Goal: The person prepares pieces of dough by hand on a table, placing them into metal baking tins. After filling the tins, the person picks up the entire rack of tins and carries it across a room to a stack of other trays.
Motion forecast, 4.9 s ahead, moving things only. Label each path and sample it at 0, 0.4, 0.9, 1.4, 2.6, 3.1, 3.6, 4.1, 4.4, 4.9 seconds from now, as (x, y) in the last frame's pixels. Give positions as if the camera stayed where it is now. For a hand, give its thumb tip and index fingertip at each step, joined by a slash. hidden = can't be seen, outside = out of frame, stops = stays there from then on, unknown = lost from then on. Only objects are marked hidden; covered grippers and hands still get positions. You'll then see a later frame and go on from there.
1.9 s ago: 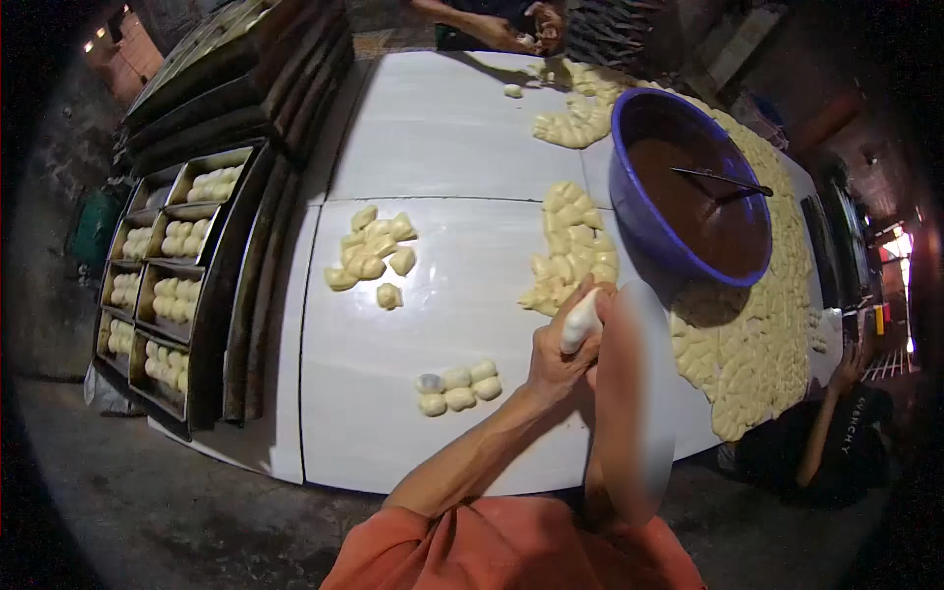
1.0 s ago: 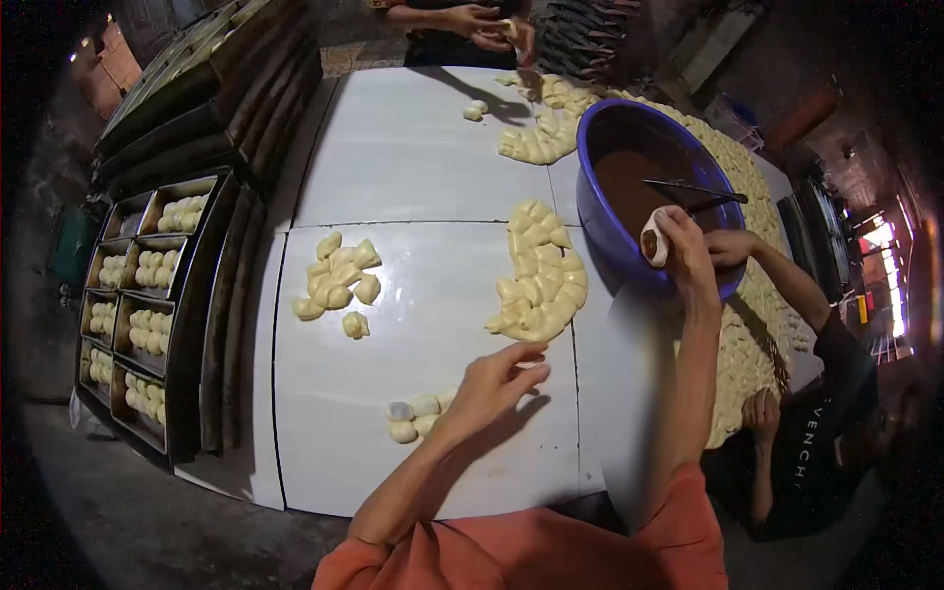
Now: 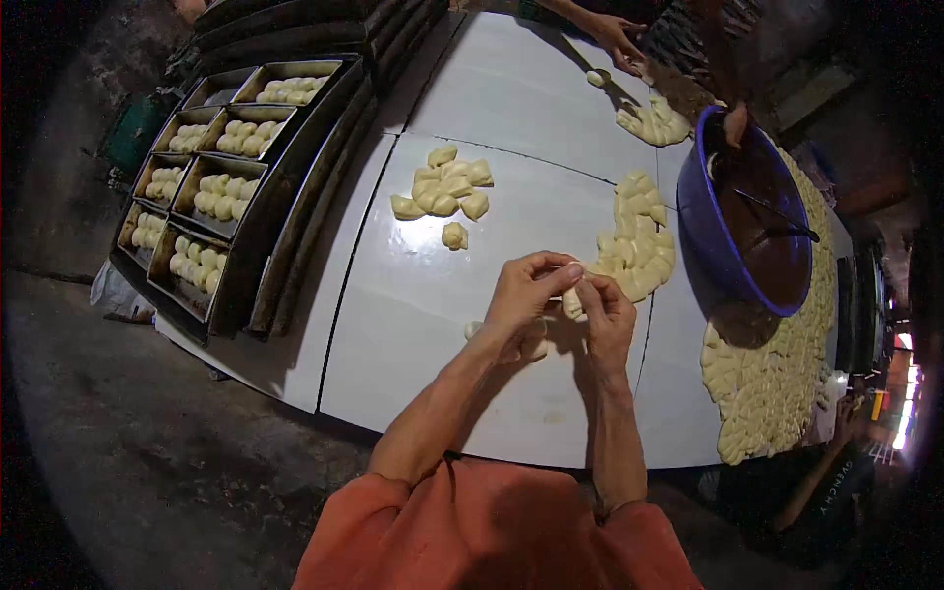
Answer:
chocolate-filled dough piece: (574, 298) (577, 298) (573, 323) (570, 338) (566, 330) stops
chocolate-filled dough piece: hidden hidden hidden hidden (548, 298) (625, 305) (692, 265) (738, 233) (647, 260) (582, 261)
left hand: (576, 268)/(576, 267) (570, 292)/(578, 283) (566, 311)/(569, 309) (560, 351)/(564, 333) (535, 302)/(537, 288) (652, 329)/(630, 268) (600, 317)/(596, 299) (641, 308)/(638, 297) (629, 250)/(650, 264) (577, 261)/(574, 246)
right hand: (582, 285)/(578, 277) (595, 291)/(592, 283) (573, 329)/(577, 306) (588, 322)/(586, 310) (569, 291)/(573, 279) (660, 280)/(650, 272) (718, 223)/(717, 226) (754, 210)/(745, 211) (680, 236)/(665, 230) (581, 269)/(583, 256)

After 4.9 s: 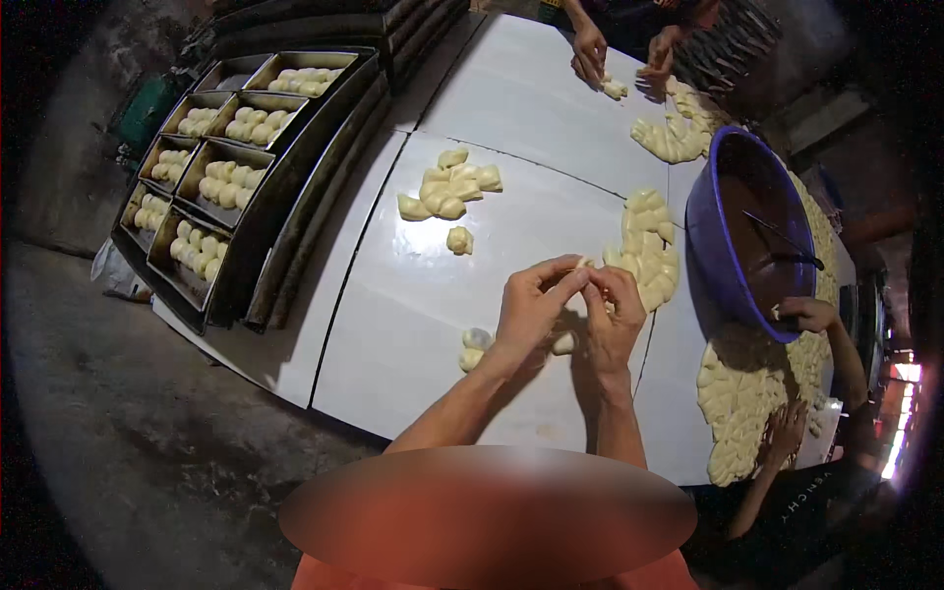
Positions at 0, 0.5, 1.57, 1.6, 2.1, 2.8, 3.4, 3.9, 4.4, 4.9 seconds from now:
chocolate-filled dough piece: (586, 274) (580, 279) (559, 343) (559, 346) hidden hidden hidden hidden hidden hidden
cluster of dough buns: (487, 350) (487, 350) (519, 343) (519, 343) (516, 349) (509, 355) (207, 97) (251, 84) stops
left hand: (580, 274)/(578, 258) (581, 275)/(582, 267) (542, 363)/(545, 329) (540, 359)/(543, 331) (498, 392)/(497, 311) (492, 371)/(494, 346) (194, 121)/(210, 91) (241, 94)/(255, 72) (248, 95)/(261, 76) (241, 89)/(251, 70)
right hand: (584, 282)/(586, 269) (578, 290)/(579, 275) (563, 355)/(564, 324) (562, 358)/(562, 326) (536, 382)/(553, 311) (523, 365)/(529, 341) (218, 105)/(239, 77) (254, 90)/(269, 77) (258, 90)/(266, 74) (264, 83)/(271, 74)

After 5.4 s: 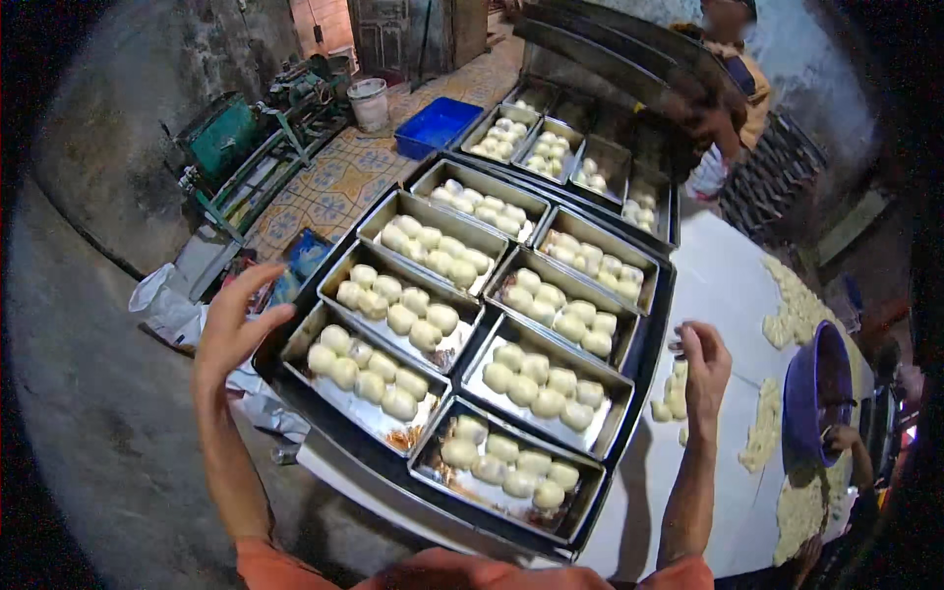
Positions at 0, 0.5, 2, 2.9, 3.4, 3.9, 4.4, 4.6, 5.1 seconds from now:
chocolate-filled dough piece: hidden hidden (715, 485) (792, 457) (801, 446) (810, 435) (723, 467) (710, 463) (710, 474)
left hand: (287, 311)/(278, 271) (384, 552)/(378, 536) (712, 489)/(703, 481) (720, 514)/(720, 482) (690, 513)/(687, 502) (742, 484)/(739, 478) (709, 461)/(707, 457) (704, 470)/(699, 461) (710, 472)/(704, 468)
right hand: (685, 330)/(681, 325) (704, 429)/(702, 426) (716, 482)/(715, 475) (805, 451)/(802, 445) (787, 424)/(785, 424) (824, 422)/(820, 418) (717, 478)/(723, 450) (705, 475)/(706, 464) (705, 487)/(706, 468)

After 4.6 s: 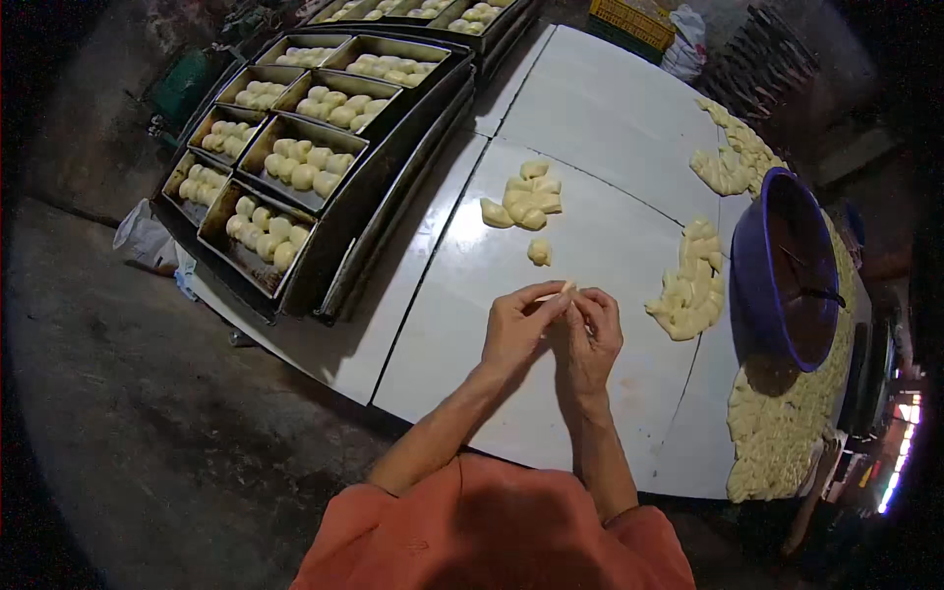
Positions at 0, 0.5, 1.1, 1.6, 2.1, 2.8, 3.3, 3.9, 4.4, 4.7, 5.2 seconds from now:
chocolate-filled dough piece: (569, 291) (563, 303) (546, 334) stops
chocolate-filled dough piece: hidden hidden hidden hidden (552, 207) (589, 276) (645, 308) (789, 279) (782, 283) (696, 284) (556, 282)
left hand: (564, 301)/(565, 294) (564, 301)/(566, 301) (544, 319)/(547, 325) (536, 348)/(535, 325) (534, 224)/(525, 192) (579, 272)/(574, 268) (665, 329)/(655, 271) (601, 319)/(602, 301) (611, 330)/(610, 317) (662, 298)/(667, 294) (534, 279)/(544, 283)
right hand: (566, 309)/(570, 295) (561, 324)/(565, 299) (564, 321)/(564, 315) (578, 282)/(576, 283) (558, 202)/(562, 206) (588, 274)/(596, 267) (659, 306)/(653, 285) (800, 273)/(798, 270) (790, 263)/(784, 265) (724, 256)/(715, 255) (580, 265)/(571, 260)

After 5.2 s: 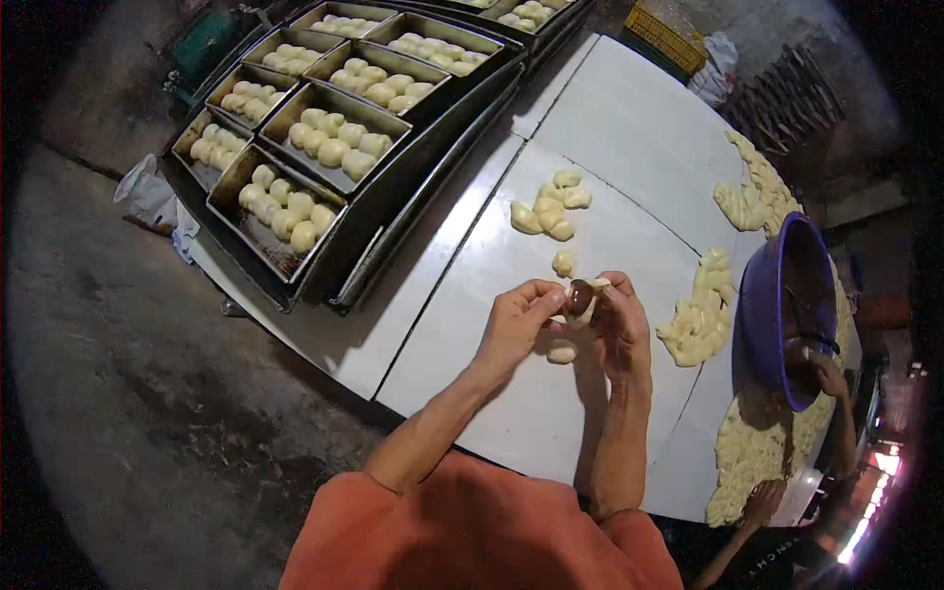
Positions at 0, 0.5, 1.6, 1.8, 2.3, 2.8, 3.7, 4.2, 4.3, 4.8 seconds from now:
chocolate-filled dough piece: (561, 351) (561, 351) (561, 351) (561, 351) (561, 351) (561, 351) (561, 351) (544, 370) stops
chocolate-filled dough piece: (581, 298) (562, 275) (554, 290) (554, 290) (562, 302) (565, 323) (564, 337) (551, 349) stops
small dough lump: hidden hidden hidden hidden hidden hidden (577, 196) (577, 196) (577, 196) (649, 232)
left hand: (560, 292)/(567, 296) (544, 261)/(554, 260) (553, 263)/(553, 261) (556, 268)/(560, 268) (568, 286)/(571, 279) (571, 305)/(570, 296) (565, 362)/(572, 306) (546, 315)/(537, 269) (555, 265)/(549, 229) (554, 218)/(548, 204)
right hand: (610, 286)/(599, 279) (549, 297)/(570, 256) (558, 299)/(561, 284) (555, 304)/(560, 286) (579, 288)/(575, 293) (580, 298)/(581, 296) (575, 331)/(571, 327) (585, 269)/(588, 259) (587, 224)/(594, 210) (648, 229)/(645, 227)

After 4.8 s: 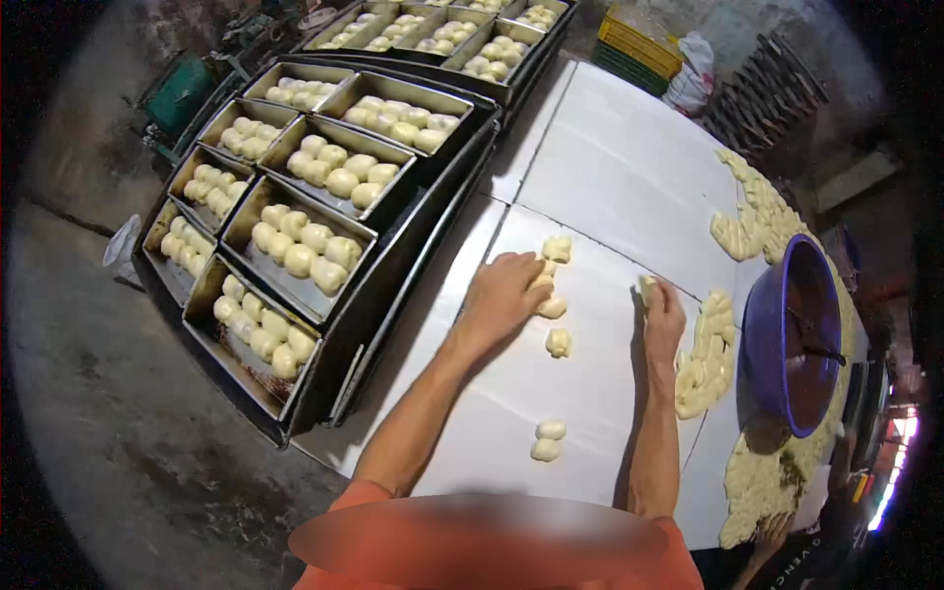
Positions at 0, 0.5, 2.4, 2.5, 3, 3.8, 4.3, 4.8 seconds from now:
pale dough piece: hidden (543, 290) (590, 360) (576, 361) (551, 376) (540, 375) (545, 390) (575, 385)
left hand: (547, 290)/(539, 274) (530, 292)/(539, 274) (581, 360)/(575, 336) (570, 363)/(568, 334) (554, 385)/(546, 356) (532, 382)/(531, 341) (519, 383)/(521, 374) (546, 397)/(537, 337)
right hand: (646, 287)/(643, 282) (551, 309)/(556, 282) (604, 356)/(589, 350) (594, 355)/(579, 351) (547, 373)/(541, 372) (539, 374)/(533, 366) (532, 390)/(535, 390) (584, 386)/(580, 366)

